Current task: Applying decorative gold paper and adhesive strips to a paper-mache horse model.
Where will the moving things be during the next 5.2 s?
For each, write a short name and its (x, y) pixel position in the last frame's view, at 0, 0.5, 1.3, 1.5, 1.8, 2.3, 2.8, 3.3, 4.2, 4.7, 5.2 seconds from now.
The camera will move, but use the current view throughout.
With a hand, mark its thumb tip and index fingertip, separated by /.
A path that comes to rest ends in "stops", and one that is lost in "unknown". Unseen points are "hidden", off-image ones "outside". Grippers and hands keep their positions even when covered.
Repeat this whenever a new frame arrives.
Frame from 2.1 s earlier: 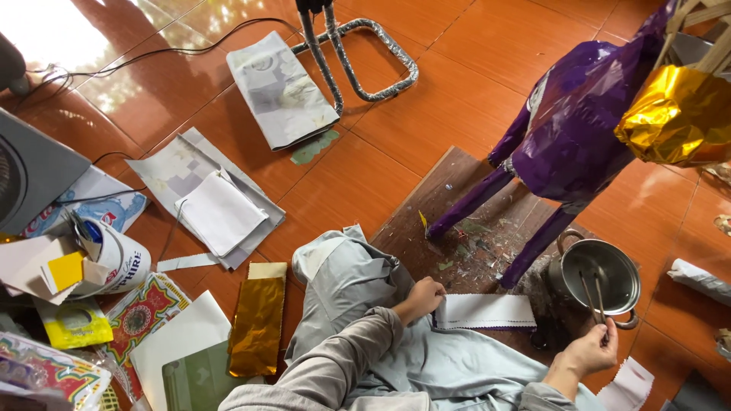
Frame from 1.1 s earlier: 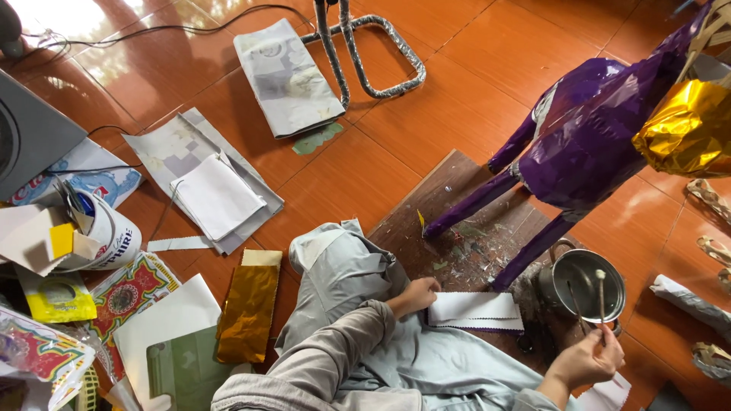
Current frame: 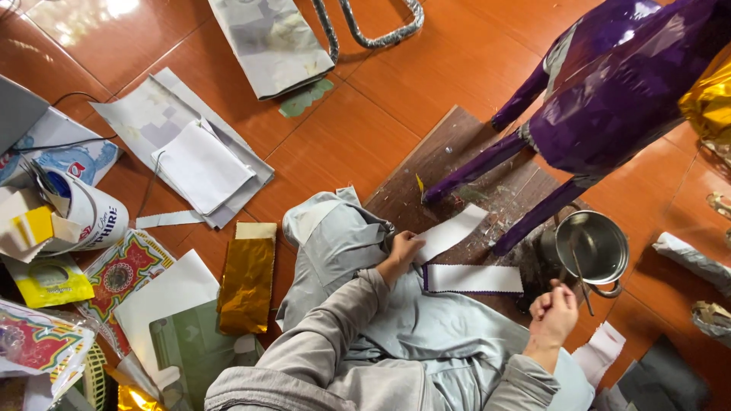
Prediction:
wooden glue applicator stick: (562, 274) (503, 285) (486, 266) (484, 292) (475, 291) (504, 231) (502, 232) (513, 247) (563, 270) (617, 288) hidden
serrated purple and white paper strip: (450, 233) (463, 236) (467, 239) (471, 240) (473, 236) (464, 244) (467, 243) (467, 245) (457, 251) (495, 278) (616, 223)
left hand: (424, 240)/(421, 236) (441, 254)/(439, 253) (444, 266)/(446, 270) (446, 260)/(451, 265) (449, 256)/(457, 265) (443, 263)/(446, 267) (445, 264)/(449, 266) (446, 267)/(450, 267) (440, 273)/(448, 267) (483, 280)/(502, 266) (584, 255)/(608, 232)
right hand: (563, 284)/(557, 280) (507, 330)/(508, 317) (481, 309)/(480, 298) (477, 335)/(475, 324) (469, 340)/(467, 331) (491, 270)/(492, 251) (490, 270)/(492, 253) (498, 277)/(501, 266) (561, 280)/(555, 275) (550, 284)/(506, 269) (682, 239)/(643, 185)

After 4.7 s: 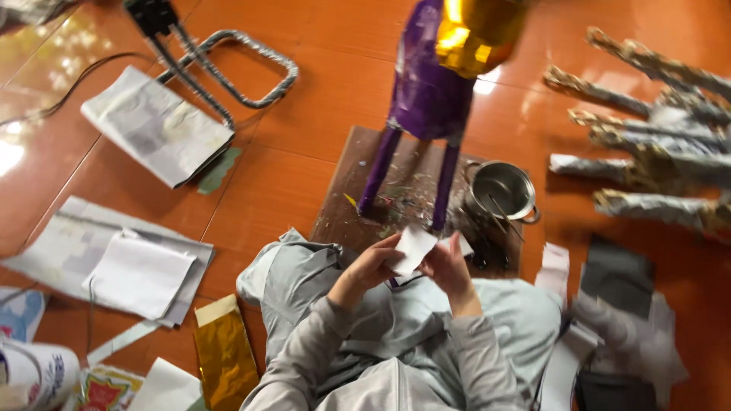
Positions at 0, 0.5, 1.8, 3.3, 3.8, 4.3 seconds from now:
serrated purple and white paper strip: (412, 249) (431, 155) hidden hidden hidden hidden
left hand: (399, 254)/(411, 236) (422, 187)/(437, 165) unknown
right hand: (456, 233)/(420, 238) (464, 144)/(434, 122) unknown

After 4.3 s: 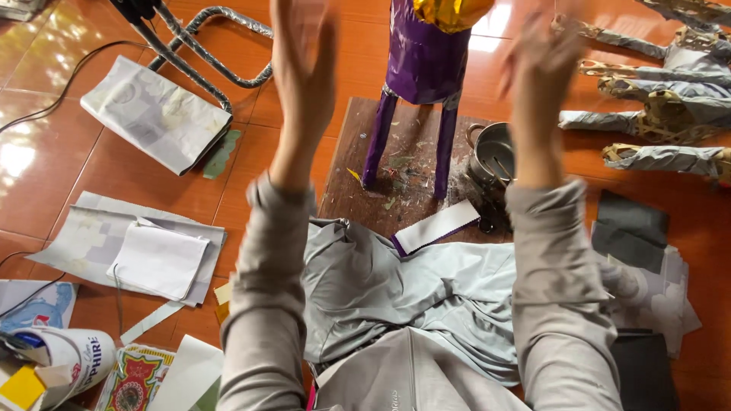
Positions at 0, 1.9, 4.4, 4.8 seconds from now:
left hand: (329, 22)/outside (387, 67)/(397, 69) (356, 77)/(336, 38) (317, 232)/(316, 228)

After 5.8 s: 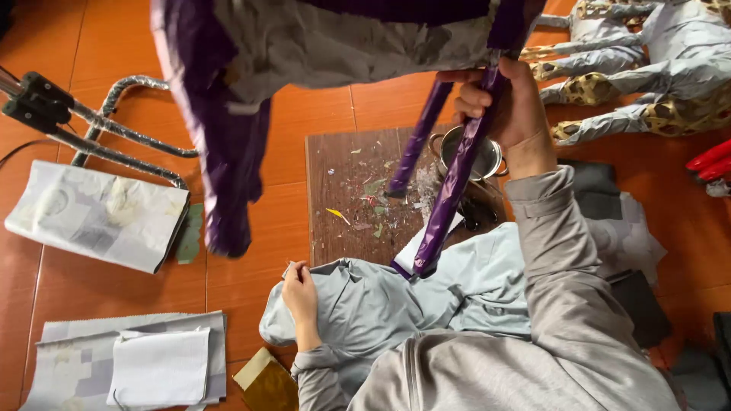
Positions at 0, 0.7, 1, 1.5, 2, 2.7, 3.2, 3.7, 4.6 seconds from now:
purple paper-mache horse: (354, 34) (265, 183) (286, 187) (177, 283) (232, 251) (241, 241) (269, 237) (277, 233) (219, 263)
left hand: (304, 266)/(304, 263) (294, 296)/(255, 258) (314, 279)/(300, 261) (271, 315)/(252, 313) (305, 270)/(297, 269) (265, 291)/(257, 288) (282, 295)/(271, 283) (269, 276)/(255, 266) (277, 301)/(260, 305)
right hand: (504, 57)/(444, 83) (412, 157)/(400, 163) (397, 135)/(388, 134) (269, 171)/(272, 171) unknown

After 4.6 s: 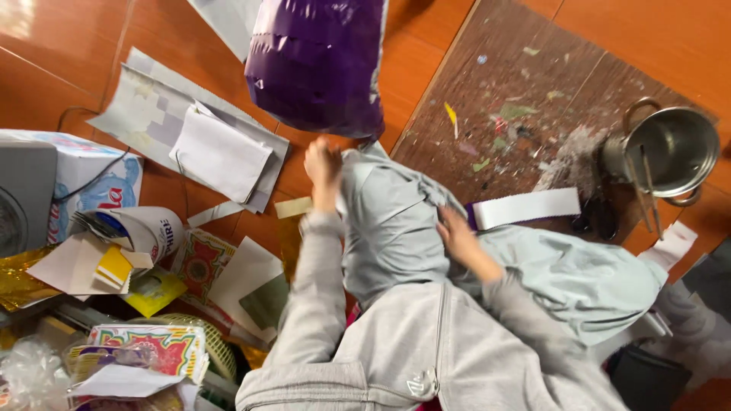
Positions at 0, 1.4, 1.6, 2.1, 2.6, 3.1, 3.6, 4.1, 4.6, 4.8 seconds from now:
wooden glue applicator stick: (634, 192) (607, 229) (598, 235) (503, 204) (499, 263) (523, 272) (530, 190) (540, 189) (601, 236) (640, 244)
serrated purple and white paper strip: (527, 207) (490, 238) (472, 206) (488, 200) (497, 184) (507, 191) (508, 197) (508, 200) (490, 216) (495, 235)
left hand: (341, 147)/(324, 140) (469, 230)/(470, 223) (467, 215)/(466, 210) (479, 224)/(472, 215) (480, 211)/(485, 213) (483, 209)/(490, 210) (485, 217)/(494, 217) (489, 218)/(498, 217) (489, 211)/(498, 215) (494, 202)/(498, 206)
right hand: (437, 224)/(440, 206) (594, 258)/(594, 248) (577, 271)/(572, 261) (524, 236)/(514, 219) (518, 296)/(514, 280) (532, 308)/(530, 290) (527, 224)/(529, 203) (544, 221)/(547, 203) (564, 247)/(570, 235) (497, 250)/(497, 244)

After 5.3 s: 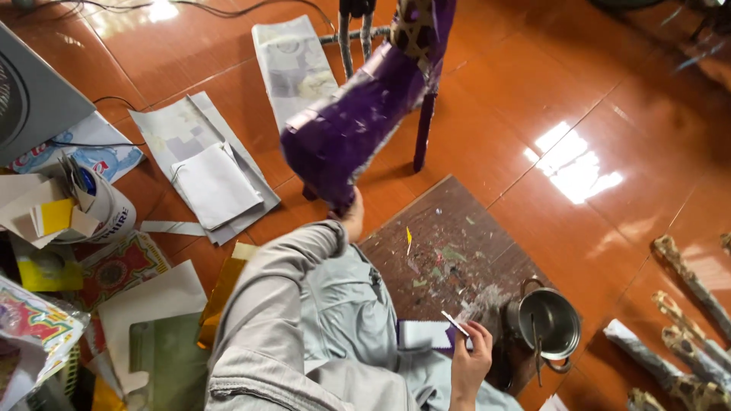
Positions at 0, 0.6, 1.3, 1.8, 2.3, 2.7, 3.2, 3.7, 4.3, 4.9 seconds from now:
purple paper-mache horse: (360, 120) (290, 183) (309, 173) (309, 173) (309, 173) (309, 173) (309, 173) (324, 137) (364, 192) (364, 192)
serrated purple and white paper strip: (456, 325) (421, 294) (332, 190) (342, 141) (348, 135) (342, 136) (340, 152) hidden hidden hidden
left hand: (328, 203)/(333, 192) (301, 291)/(303, 280) (312, 162)/(320, 155) (310, 79)/(323, 92) (337, 80)/(343, 92) (336, 80)/(348, 77) (338, 97)/(355, 114) (339, 151)/(346, 156) (393, 312)/(402, 312) (414, 344)/(422, 338)
right hand: (460, 330)/(462, 325) (428, 301)/(430, 292) (348, 227)/(348, 210) (386, 144)/(381, 144) (382, 135)/(382, 151) (381, 149)/(390, 146) (370, 168)/(388, 142) (410, 230)/(442, 216) outside outside

